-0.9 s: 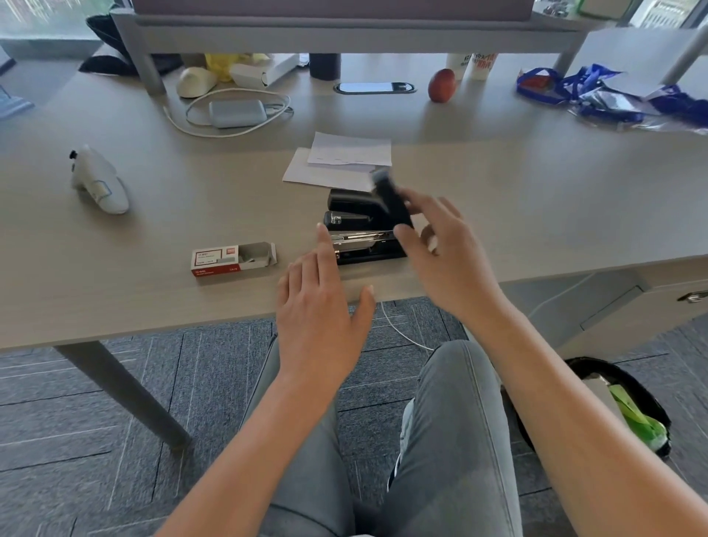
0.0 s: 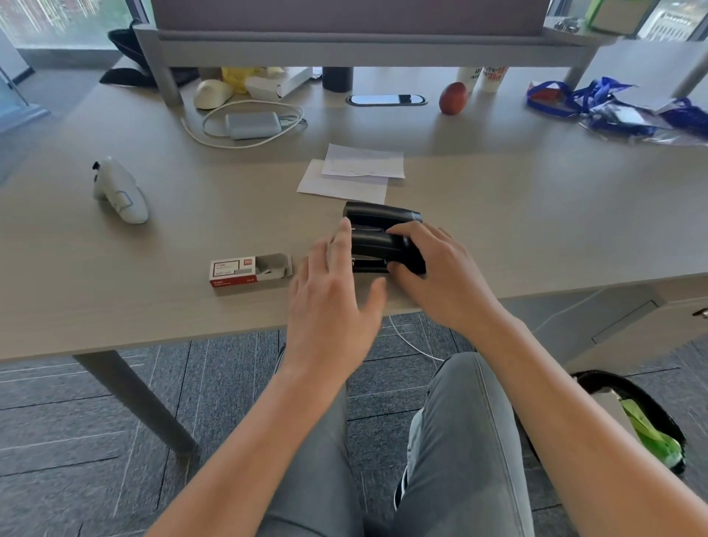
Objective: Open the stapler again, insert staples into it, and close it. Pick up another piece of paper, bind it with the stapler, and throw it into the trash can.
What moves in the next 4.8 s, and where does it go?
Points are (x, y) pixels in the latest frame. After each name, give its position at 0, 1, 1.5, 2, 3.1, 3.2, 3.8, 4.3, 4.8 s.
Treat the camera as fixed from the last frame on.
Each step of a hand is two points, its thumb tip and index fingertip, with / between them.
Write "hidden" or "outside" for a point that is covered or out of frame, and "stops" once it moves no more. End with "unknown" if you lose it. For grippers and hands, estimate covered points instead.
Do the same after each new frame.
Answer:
black stapler: (382, 250) (390, 244) (397, 244) (452, 249) (439, 277) (440, 276) (429, 277) (399, 256) (394, 246)
white paper with rows of staples: (364, 163) (375, 161) (395, 130) (403, 164) (421, 196) (417, 199) (401, 205) (343, 174) (387, 201)
left hand: (381, 277)/(341, 221) (347, 168)/(349, 170) (357, 125)/(342, 135) (370, 159)/(386, 155) (397, 186)/(409, 177) (396, 188)/(401, 184) (376, 218)/(382, 215) (304, 189)/(312, 178) (339, 205)/(347, 189)
right hand: (395, 261)/(392, 233) (406, 243)/(407, 226) (390, 248)/(407, 242) (461, 219)/(442, 250) (436, 231)/(419, 275) (436, 230)/(421, 272) (424, 232)/(409, 278) (393, 267)/(390, 252) (431, 223)/(472, 168)

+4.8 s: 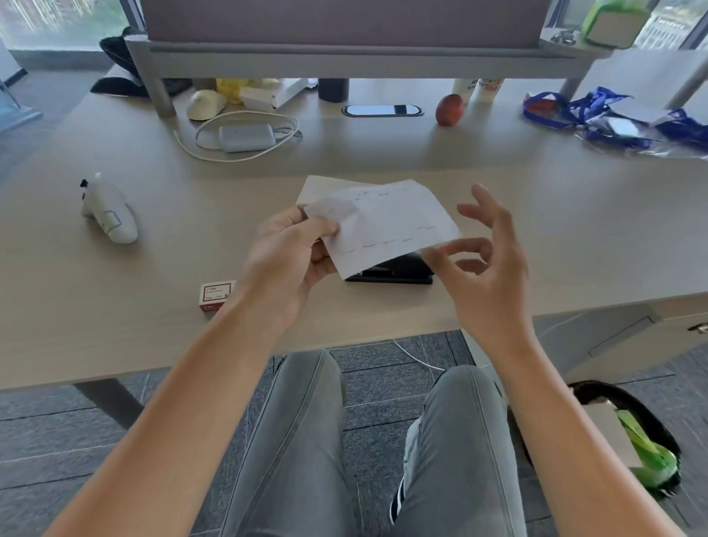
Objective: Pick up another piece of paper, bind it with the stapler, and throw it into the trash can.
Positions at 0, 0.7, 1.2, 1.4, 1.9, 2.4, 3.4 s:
white paper with rows of staples: (382, 226) (448, 253) (474, 265) (495, 269) (651, 369) outside (648, 457)
left hand: (333, 230)/(341, 213) (404, 224)/(412, 234) (418, 241)/(430, 256) (443, 247)/(452, 260) (583, 344)/(578, 299) outside (649, 483)/(609, 461)
right hand: (427, 249)/(468, 193) (490, 253)/(492, 259) (533, 251)/(534, 261) (569, 253)/(563, 272) outside outside (653, 485)/(660, 485)

